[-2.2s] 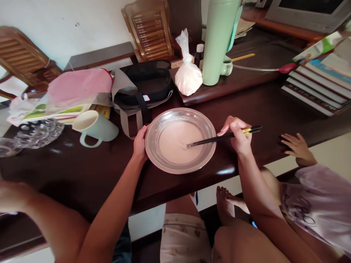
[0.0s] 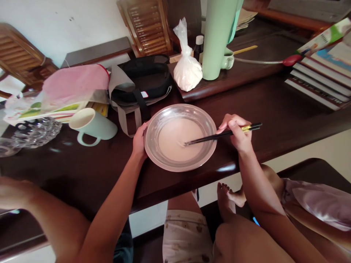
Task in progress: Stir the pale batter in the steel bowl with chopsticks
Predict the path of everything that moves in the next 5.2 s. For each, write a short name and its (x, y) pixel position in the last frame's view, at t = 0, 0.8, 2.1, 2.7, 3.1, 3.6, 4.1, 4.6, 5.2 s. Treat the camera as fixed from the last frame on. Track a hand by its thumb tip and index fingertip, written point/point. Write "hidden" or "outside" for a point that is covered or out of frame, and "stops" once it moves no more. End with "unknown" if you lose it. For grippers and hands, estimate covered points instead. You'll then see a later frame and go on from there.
black chopsticks with gold bands: (223, 135) (215, 131) (222, 132) (222, 132) (221, 137) (221, 132) (214, 137) (223, 135) (223, 133)
right hand: (226, 122)/(218, 130) (219, 125)/(213, 132) (224, 122)/(217, 130) (225, 122)/(218, 129) (225, 123)/(217, 131) (225, 122)/(218, 130) (219, 127)/(212, 134) (225, 122)/(218, 130) (226, 121)/(218, 130)

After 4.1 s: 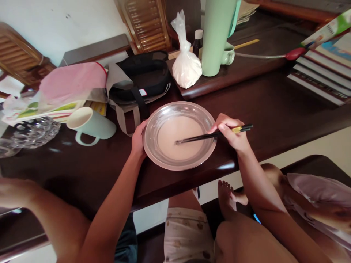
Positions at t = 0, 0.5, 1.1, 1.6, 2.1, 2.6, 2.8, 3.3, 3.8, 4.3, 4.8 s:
black chopsticks with gold bands: (214, 135) (223, 132) (223, 131) (211, 130) (220, 134) (218, 128) (211, 133) (223, 133) (222, 127) (222, 131) (239, 127)
right hand: (219, 125)/(212, 131) (226, 119)/(218, 127) (227, 118)/(218, 127) (215, 124)/(210, 131) (225, 120)/(216, 129) (222, 120)/(215, 129) (217, 125)/(211, 133) (227, 118)/(218, 127) (229, 117)/(221, 126) (226, 115)/(217, 123) (236, 111)/(224, 121)

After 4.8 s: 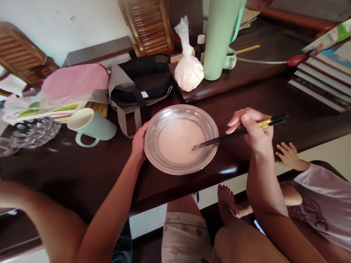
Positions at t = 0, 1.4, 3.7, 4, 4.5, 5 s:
black chopsticks with gold bands: (240, 132) (223, 129) (223, 137) (226, 136) (215, 132) (221, 139)
right hand: (237, 116)/(226, 126) (224, 120)/(216, 129) (224, 124)/(216, 133) (226, 124)/(217, 130) (220, 127)/(214, 134) (224, 126)/(217, 133)

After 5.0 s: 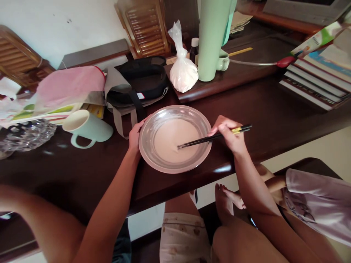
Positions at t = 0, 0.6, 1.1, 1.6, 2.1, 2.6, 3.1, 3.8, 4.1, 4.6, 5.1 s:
black chopsticks with gold bands: (214, 137) (221, 133) (206, 133) (219, 136) (216, 132) (209, 138) (221, 136) (212, 137) (213, 138) (224, 128) (219, 131)
right hand: (217, 125)/(210, 132) (220, 121)/(212, 129) (212, 128)/(207, 134) (220, 122)/(212, 131) (219, 124)/(212, 133) (215, 127)/(209, 135) (221, 123)/(214, 132) (217, 125)/(210, 132) (218, 125)/(211, 132) (231, 122)/(221, 126) (226, 121)/(218, 126)

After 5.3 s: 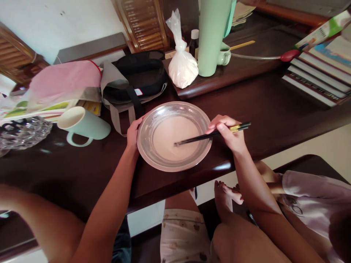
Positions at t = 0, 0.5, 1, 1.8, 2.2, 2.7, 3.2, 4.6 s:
black chopsticks with gold bands: (212, 135) (224, 131) (209, 130) (212, 137) (209, 129) (213, 136) (219, 131) (209, 131)

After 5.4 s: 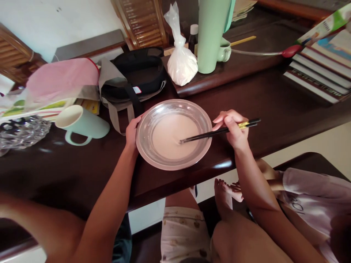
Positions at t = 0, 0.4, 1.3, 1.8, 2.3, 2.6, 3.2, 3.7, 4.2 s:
black chopsticks with gold bands: (220, 131) (208, 132) (220, 127) (221, 130) (221, 133) (207, 128) (212, 128) (211, 130) (202, 129)
right hand: (223, 117)/(213, 122) (212, 123)/(206, 124) (229, 114)/(215, 118) (227, 115)/(213, 122) (230, 116)/(214, 127) (209, 125)/(203, 130) (217, 126)/(222, 117) (224, 115)/(217, 125) (214, 120)/(207, 126)

